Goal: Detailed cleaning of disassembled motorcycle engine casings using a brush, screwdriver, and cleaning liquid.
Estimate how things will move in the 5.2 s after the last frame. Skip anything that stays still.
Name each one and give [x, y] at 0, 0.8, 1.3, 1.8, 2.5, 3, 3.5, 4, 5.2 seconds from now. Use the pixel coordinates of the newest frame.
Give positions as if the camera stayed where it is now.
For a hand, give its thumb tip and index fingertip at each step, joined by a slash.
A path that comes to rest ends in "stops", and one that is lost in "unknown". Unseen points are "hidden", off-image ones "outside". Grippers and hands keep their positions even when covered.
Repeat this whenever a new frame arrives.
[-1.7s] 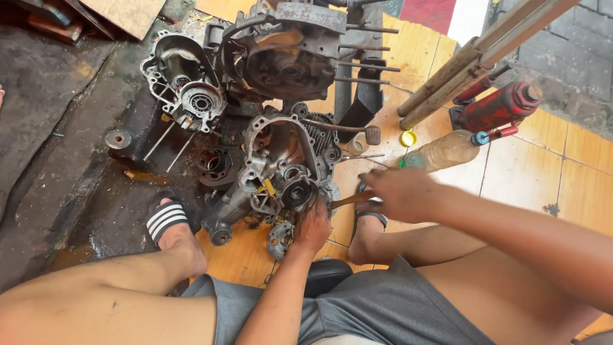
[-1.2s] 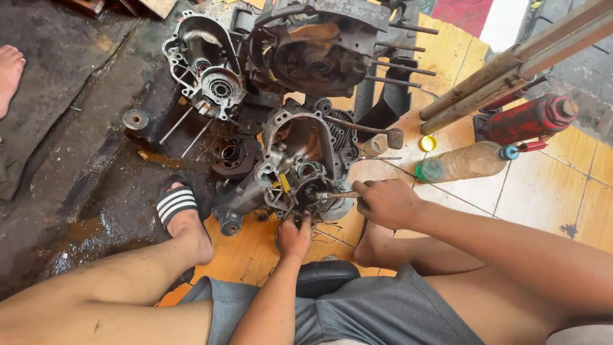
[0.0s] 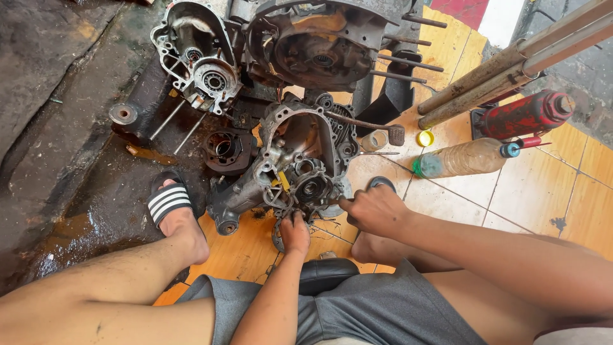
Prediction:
wooden cleaning brush with red-tipped handle: [339, 201] [335, 200] [326, 210] [318, 217] [315, 214] [318, 210] [313, 214] [322, 204] [343, 187]
left hand: [299, 213]/[306, 217] [288, 219]/[292, 223] [299, 216]/[304, 222] [295, 218]/[301, 224] [293, 216]/[298, 220] [294, 214]/[298, 218] [295, 215]/[298, 216] [291, 217]/[293, 217] [273, 222]/[268, 221]
right hand: [353, 214]/[350, 206] [350, 212]/[350, 204] [341, 221]/[334, 216] [331, 226]/[330, 221] [332, 221]/[320, 217] [327, 222]/[328, 216] [322, 230]/[331, 230] [333, 216]/[337, 211] [358, 187]/[350, 181]

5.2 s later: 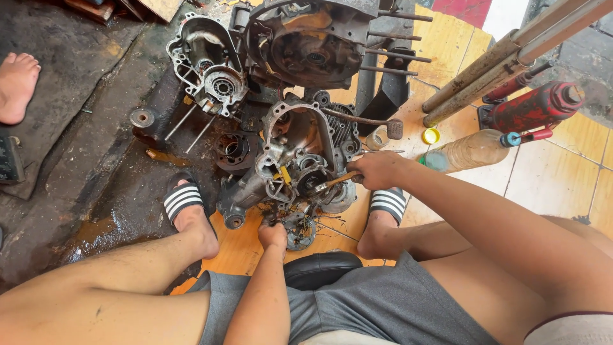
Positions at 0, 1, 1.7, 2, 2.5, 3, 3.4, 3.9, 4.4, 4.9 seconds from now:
wooden cleaning brush with red-tipped handle: [340, 179] [335, 186] [325, 199] [322, 203] [322, 198] [325, 179] [322, 177] [323, 202] [324, 202] [320, 205]
left hand: [279, 220]/[275, 219] [287, 210]/[293, 205] [281, 206]/[290, 202] [279, 205]/[290, 201] [275, 203]/[290, 198] [301, 200]/[295, 206] [300, 201]/[293, 209] [297, 204]/[297, 212] [301, 209]/[301, 216] [304, 210]/[301, 214]
right hand: [354, 178]/[347, 173] [348, 190]/[344, 183] [332, 214]/[340, 211] [334, 215]/[340, 216] [334, 214]/[339, 211] [338, 185]/[345, 183] [348, 190]/[338, 179] [344, 210]/[333, 203] [344, 210]/[336, 206] [340, 215]/[333, 209]

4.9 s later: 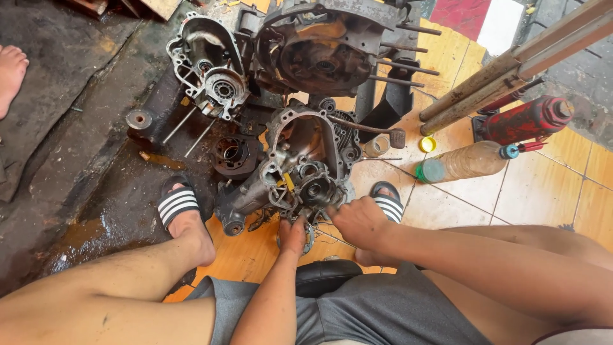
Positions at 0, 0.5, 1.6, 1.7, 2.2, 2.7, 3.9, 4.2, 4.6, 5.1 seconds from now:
wooden cleaning brush with red-tipped handle: [325, 212] [321, 196] [335, 201] [345, 193] [352, 148] [343, 127] [346, 139] [357, 142] [360, 144] [353, 134]
left hand: [306, 216]/[301, 219] [306, 217]/[298, 217] [303, 226]/[297, 225] [301, 232]/[296, 232] [214, 135]/[211, 128] [191, 107]/[183, 95] [318, 146]/[301, 126] [314, 148]/[301, 130] [319, 150]/[302, 138] [315, 139]/[304, 134]
right hand: [346, 222]/[337, 216] [343, 207]/[330, 201] [357, 209]/[350, 203] [369, 196]/[368, 197] [359, 147]/[365, 140] [344, 125]/[356, 127] [355, 135]/[365, 136] [361, 138]/[377, 142] [367, 138]/[387, 146] [359, 133]/[373, 137]

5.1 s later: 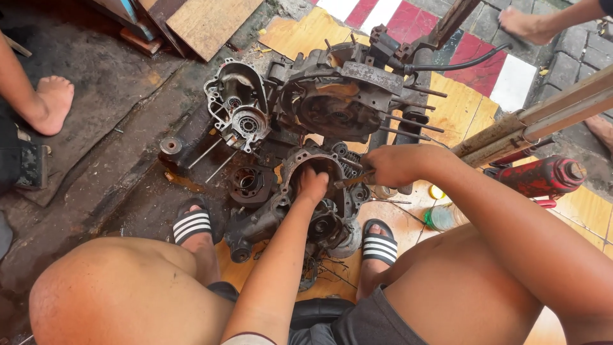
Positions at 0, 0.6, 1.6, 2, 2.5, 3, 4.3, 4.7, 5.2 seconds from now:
wooden cleaning brush with red-tipped handle: [357, 179] [364, 180] [412, 197] [397, 192] [373, 208] stops
grey engine casing half with long arm: [303, 198] [303, 198] [303, 198] [306, 201] [305, 202] [305, 199] [295, 215] [295, 221] [290, 215]
left hand: [324, 177]/[315, 171] [329, 183]/[318, 180] [329, 145]/[317, 124] [298, 170]/[290, 152] [293, 173]/[283, 155] [287, 189]/[275, 168] [282, 174]/[279, 175] [281, 192]/[278, 193] [247, 181]/[250, 189]
right hand: [361, 179]/[375, 183] [372, 182]/[377, 182] [438, 195]/[441, 198] [418, 191]/[422, 194] [376, 193]/[376, 187] [335, 171]/[354, 170] [344, 208]/[330, 207] [344, 224]/[328, 228] [344, 195]/[328, 191]

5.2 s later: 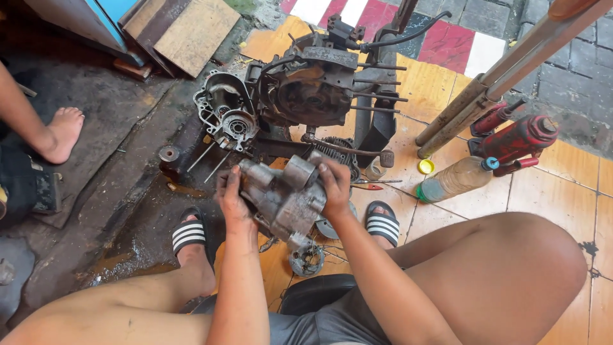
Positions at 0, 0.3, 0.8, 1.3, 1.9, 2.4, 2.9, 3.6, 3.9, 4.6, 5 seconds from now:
grey engine casing half with long arm: [284, 199] [283, 172] [271, 179] [280, 185] [286, 183] [288, 170] [277, 169] [276, 169] [276, 165] [281, 169] [292, 170]
left hand: [237, 165]/[241, 173] [229, 157]/[237, 175] [195, 181]/[207, 191] [219, 190]/[222, 197] [232, 182]/[231, 184] [265, 175]/[261, 176] [263, 171]/[264, 171] [266, 166]/[267, 166] [266, 163]/[267, 163] [275, 155]/[276, 154] [296, 160]/[292, 151]
right hand: [322, 162]/[308, 163] [327, 140]/[315, 141] [308, 154]/[309, 153] [328, 171]/[324, 172] [321, 171]/[318, 168] [361, 166]/[363, 163] [312, 169]/[299, 172] [305, 174]/[310, 164] [290, 172]/[304, 166] [294, 170]/[304, 166] [305, 157]/[307, 151]

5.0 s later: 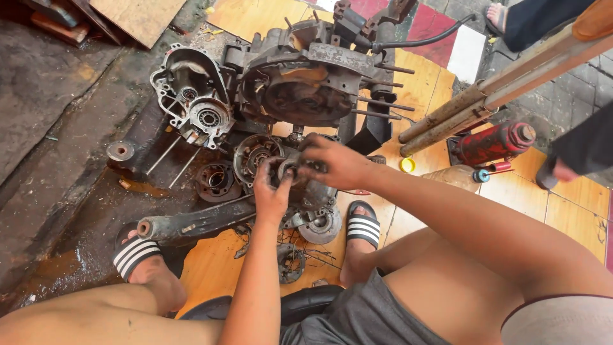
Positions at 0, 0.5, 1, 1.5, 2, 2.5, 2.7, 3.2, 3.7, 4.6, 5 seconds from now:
wooden cleaning brush with red-tipped handle: [354, 192] [354, 192] [354, 192] [342, 199] [359, 199] [440, 116] [428, 86] [385, 90] [336, 133] [293, 135] [287, 143]
grey engine casing half with long arm: [283, 184] [293, 183] [298, 183] [294, 187] [294, 187] [301, 194] [305, 191] [294, 188] [290, 185] [281, 164] [278, 164]
left hand: [288, 172]/[282, 161] [287, 169]/[289, 168] [309, 180]/[293, 177] [309, 187]/[292, 180] [312, 190]/[293, 180] [315, 182]/[272, 153] [317, 189]/[281, 160] [289, 195]/[276, 154] [292, 192]/[290, 156] [276, 186]/[276, 155] [275, 185]/[277, 157]
right hand: [301, 173]/[303, 165] [372, 195]/[376, 197] [367, 207]/[368, 187] [361, 215]/[349, 200] [379, 199]/[378, 192] [440, 93]/[441, 77] [428, 94]/[428, 80] [391, 109]/[395, 108] [335, 138]/[339, 136] [284, 136]/[284, 131] [277, 144]/[280, 140]

